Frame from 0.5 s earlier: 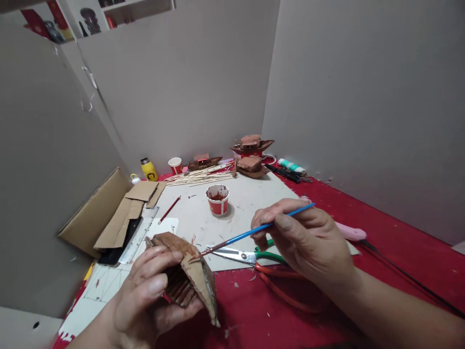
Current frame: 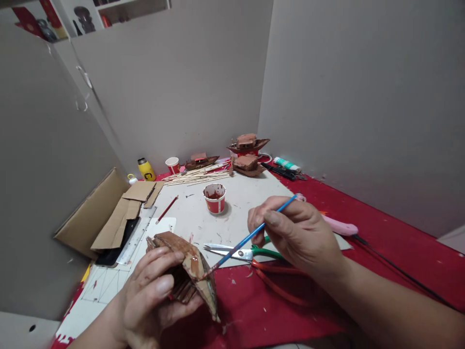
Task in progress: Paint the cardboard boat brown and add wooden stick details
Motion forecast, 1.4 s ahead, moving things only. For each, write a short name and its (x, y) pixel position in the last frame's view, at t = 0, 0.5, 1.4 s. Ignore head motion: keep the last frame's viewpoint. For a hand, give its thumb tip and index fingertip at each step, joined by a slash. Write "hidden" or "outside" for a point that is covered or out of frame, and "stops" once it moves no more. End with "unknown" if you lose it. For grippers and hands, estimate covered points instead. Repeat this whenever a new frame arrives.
blue paintbrush: (249, 238) (246, 225) (251, 223)
left hand: (182, 305)/(159, 272) (191, 309)/(165, 275) (199, 294)/(155, 271)

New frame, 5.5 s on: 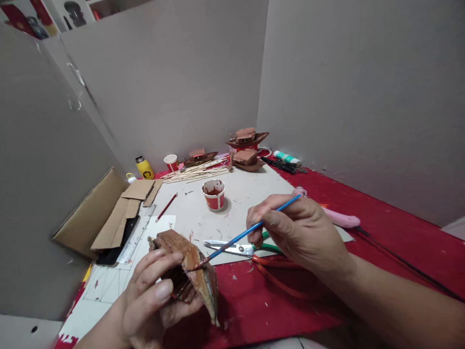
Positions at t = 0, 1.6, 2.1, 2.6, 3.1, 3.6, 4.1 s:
blue paintbrush: (246, 233) (241, 225) (245, 245) (242, 225) (241, 217) (248, 231) (256, 241)
left hand: (192, 286)/(167, 284) (193, 279)/(158, 269) (193, 282)/(156, 268) unknown
right hand: (260, 213)/(253, 219) (259, 202)/(254, 213) (256, 206)/(252, 218) (258, 202)/(252, 213) (257, 203)/(250, 213) (264, 213)/(253, 223) (269, 221)/(260, 229)

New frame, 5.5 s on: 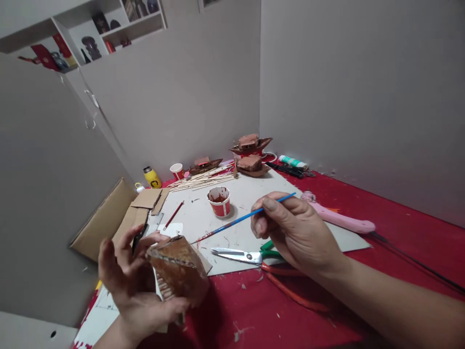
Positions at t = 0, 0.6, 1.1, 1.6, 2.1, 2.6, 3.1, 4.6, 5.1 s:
brown cardboard boat: hidden (183, 292) (191, 286) stops
blue paintbrush: (241, 219) (227, 224) (244, 237) (240, 225) (240, 222) (242, 233) (237, 217) (234, 245) (238, 230)
right hand: (264, 200)/(257, 208) (243, 203)/(243, 218) (253, 229)/(247, 231) (251, 225)/(245, 225) (251, 221)/(246, 222) (251, 220)/(246, 225) (250, 208)/(246, 217) (243, 226)/(243, 239) (247, 223)/(244, 233)

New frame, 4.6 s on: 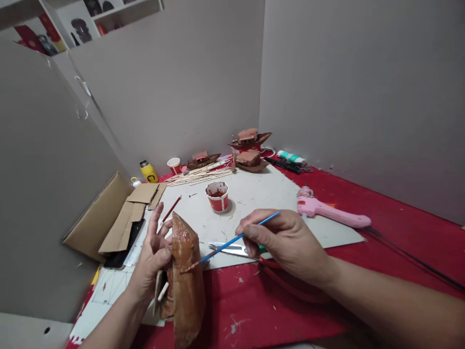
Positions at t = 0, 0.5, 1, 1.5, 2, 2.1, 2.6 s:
blue paintbrush: (232, 240) (237, 225) (230, 221) (229, 233) (229, 241) (233, 230) (231, 235)
left hand: (170, 250)/(161, 204) (172, 245)/(162, 204) (168, 238)/(160, 204) (166, 236)/(159, 205) (169, 238)/(161, 205) stops
right hand: (242, 221)/(242, 234) (246, 218)/(243, 227) (243, 210)/(241, 221) (237, 217)/(238, 229) (236, 227)/(235, 239) (240, 220)/(237, 229) (241, 225)/(237, 233)

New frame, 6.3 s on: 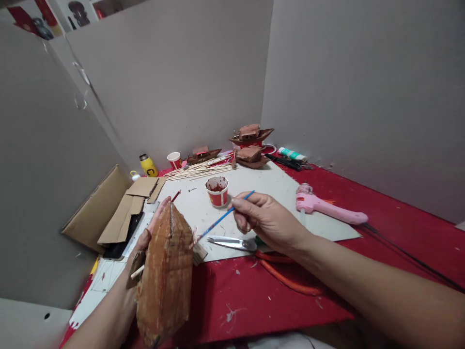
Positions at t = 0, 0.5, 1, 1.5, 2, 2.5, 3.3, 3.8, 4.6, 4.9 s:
brown cardboard boat: hidden hidden (172, 266) (176, 257) (174, 255) (164, 247) (183, 243) (179, 229) (180, 199) (188, 195)
blue paintbrush: (222, 218) (217, 224) (225, 217) (221, 254) (219, 252) (232, 224) (262, 272) (267, 270) (297, 220) (289, 215)
right hand: (231, 200)/(233, 214) (224, 206)/(231, 221) (240, 201)/(234, 207) (229, 248)/(223, 250) (227, 247)/(222, 247) (243, 218)/(235, 220) (260, 271)/(248, 281) (270, 270)/(258, 282) (292, 219)/(284, 220) (289, 218)/(279, 218)

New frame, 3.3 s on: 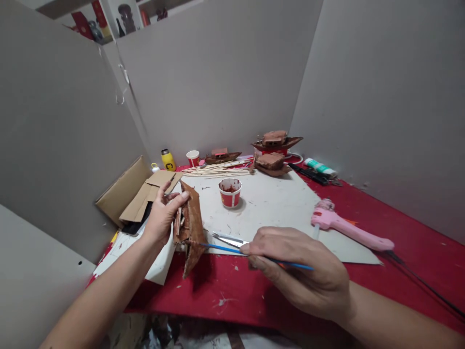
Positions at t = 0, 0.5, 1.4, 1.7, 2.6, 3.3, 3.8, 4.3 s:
brown cardboard boat: (190, 228) (188, 216) (193, 192) (201, 190) stops
blue paintbrush: (251, 255) (255, 254) (291, 220) (286, 215) (274, 204) (262, 198) (264, 190) (271, 187)
left hand: (188, 192)/(172, 181) (188, 186)/(168, 174) (186, 171)/(182, 169) unknown
right hand: (251, 255)/(237, 257) (259, 255)/(245, 260) (288, 219)/(278, 217) (286, 218)/(275, 215) (274, 206)/(271, 201) (262, 197)/(257, 196) (266, 190)/(260, 188) (273, 188)/(268, 183)

